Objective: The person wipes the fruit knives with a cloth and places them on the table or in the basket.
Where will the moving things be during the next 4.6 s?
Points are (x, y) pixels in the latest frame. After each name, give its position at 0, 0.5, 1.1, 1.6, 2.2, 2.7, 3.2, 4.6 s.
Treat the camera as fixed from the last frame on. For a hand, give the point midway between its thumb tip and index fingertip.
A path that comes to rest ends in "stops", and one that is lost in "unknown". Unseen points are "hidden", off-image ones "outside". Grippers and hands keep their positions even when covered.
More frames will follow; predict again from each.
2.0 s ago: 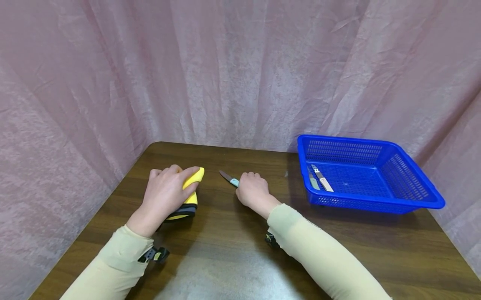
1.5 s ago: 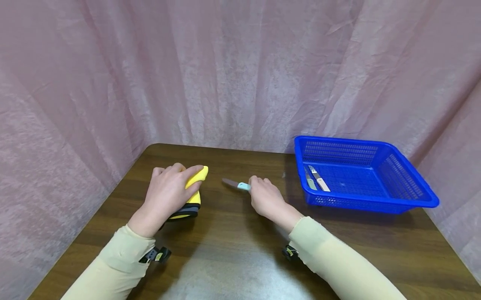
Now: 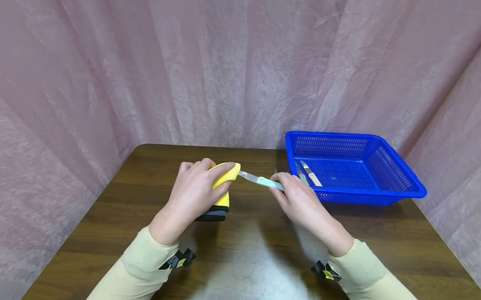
yellow and gray cloth: (222, 192) (231, 193) (238, 196) (238, 199) (233, 197) (226, 193) (220, 190) (238, 200)
left hand: (230, 175) (238, 176) (245, 182) (245, 184) (240, 181) (233, 175) (226, 171) (245, 183)

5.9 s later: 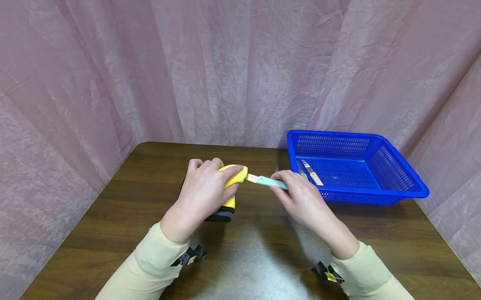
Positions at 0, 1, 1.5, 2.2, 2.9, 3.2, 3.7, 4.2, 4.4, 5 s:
yellow and gray cloth: (228, 193) (215, 186) (215, 184) (216, 183) (216, 183) (219, 184) (223, 184) (235, 192) (239, 196) (239, 198)
left hand: (235, 175) (223, 168) stops

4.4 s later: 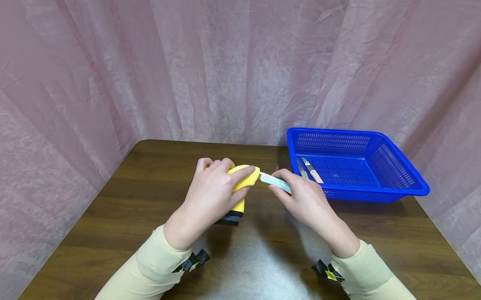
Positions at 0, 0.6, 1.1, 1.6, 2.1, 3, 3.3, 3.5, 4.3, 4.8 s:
yellow and gray cloth: (238, 194) (239, 196) (236, 194) (231, 191) (224, 186) (219, 182) (229, 187) (235, 190) (240, 196) (238, 194)
left hand: (246, 177) (248, 179) (244, 178) (238, 174) (231, 169) (228, 164) (237, 169) (242, 173) (250, 180) (246, 178)

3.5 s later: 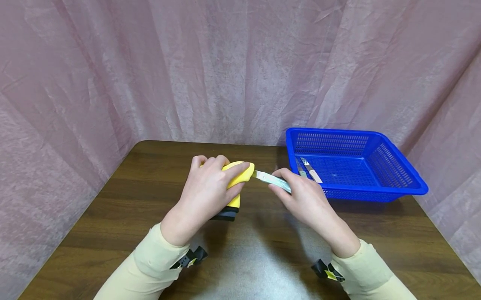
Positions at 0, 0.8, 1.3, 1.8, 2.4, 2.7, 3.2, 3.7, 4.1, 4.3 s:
yellow and gray cloth: (234, 190) (240, 196) (237, 194) (233, 191) (226, 187) (221, 184) stops
fruit knife with mint-blue handle: (264, 177) (264, 178) (264, 178) (264, 176) (264, 176) (264, 175) (264, 175) (270, 168) (278, 165) (286, 162)
left hand: (242, 173) (249, 180) (246, 178) (241, 174) (233, 169) (229, 167) stops
right hand: (269, 183) (267, 184) (267, 184) (268, 183) (268, 182) (268, 181) (268, 181) (275, 174) (283, 171) (289, 169)

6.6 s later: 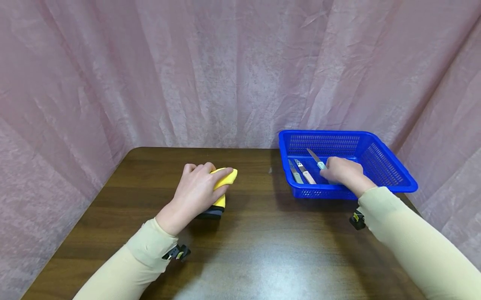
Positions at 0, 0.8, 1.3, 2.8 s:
yellow and gray cloth: (218, 193) (216, 195) (215, 195) (212, 204)
fruit knife with mint-blue handle: (319, 163) (317, 171) (316, 173) hidden
left hand: (227, 178) (226, 180) (224, 180) (225, 189)
right hand: (324, 174) (319, 182) (318, 183) (302, 161)

